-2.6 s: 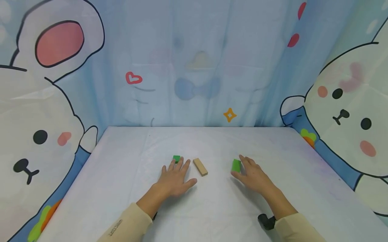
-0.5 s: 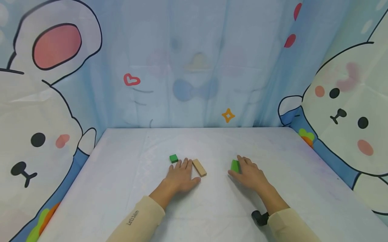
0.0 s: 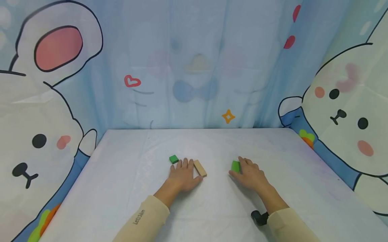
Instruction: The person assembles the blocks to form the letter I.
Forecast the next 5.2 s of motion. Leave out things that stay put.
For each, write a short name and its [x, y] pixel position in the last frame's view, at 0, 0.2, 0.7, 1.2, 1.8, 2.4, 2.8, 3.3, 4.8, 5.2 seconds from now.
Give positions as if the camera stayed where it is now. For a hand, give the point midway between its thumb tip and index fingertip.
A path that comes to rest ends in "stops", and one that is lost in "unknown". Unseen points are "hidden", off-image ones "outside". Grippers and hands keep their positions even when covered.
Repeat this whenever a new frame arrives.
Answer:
long natural wood block: [200, 168] [200, 168] [200, 168] [200, 168] [200, 169] [199, 169] [199, 169] [200, 170] [200, 177] [200, 178]

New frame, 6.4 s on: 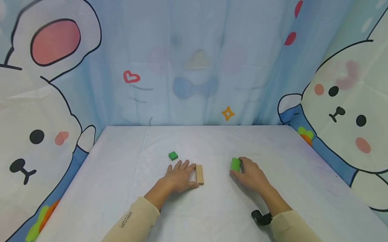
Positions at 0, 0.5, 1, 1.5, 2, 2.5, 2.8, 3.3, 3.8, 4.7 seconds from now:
light green rectangular block: [235, 164] [233, 164] [231, 166] [230, 169] [229, 171] [226, 174] [225, 176] [219, 180] [212, 185] [207, 191]
right hand: [245, 164] [243, 163] [242, 165] [239, 167] [239, 169] [236, 172] [234, 174] [228, 178] [222, 182] [216, 188]

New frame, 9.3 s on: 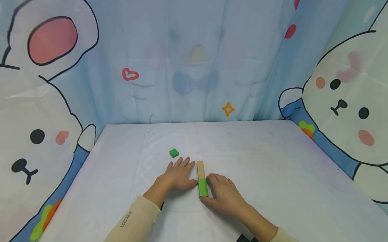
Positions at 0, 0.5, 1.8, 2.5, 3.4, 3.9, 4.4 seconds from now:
right hand: [214, 187] [213, 186] [211, 178] stops

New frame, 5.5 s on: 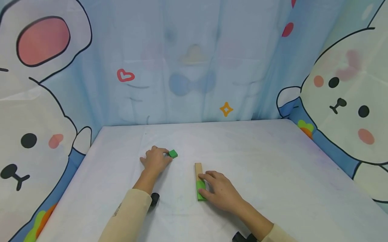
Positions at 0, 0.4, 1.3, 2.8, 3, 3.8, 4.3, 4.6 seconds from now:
small dark green cube: [173, 154] [173, 154] [174, 151] [187, 152] [189, 153] [194, 153] stops
left hand: [182, 154] [181, 154] [183, 151] [195, 151] [197, 151] [202, 152] stops

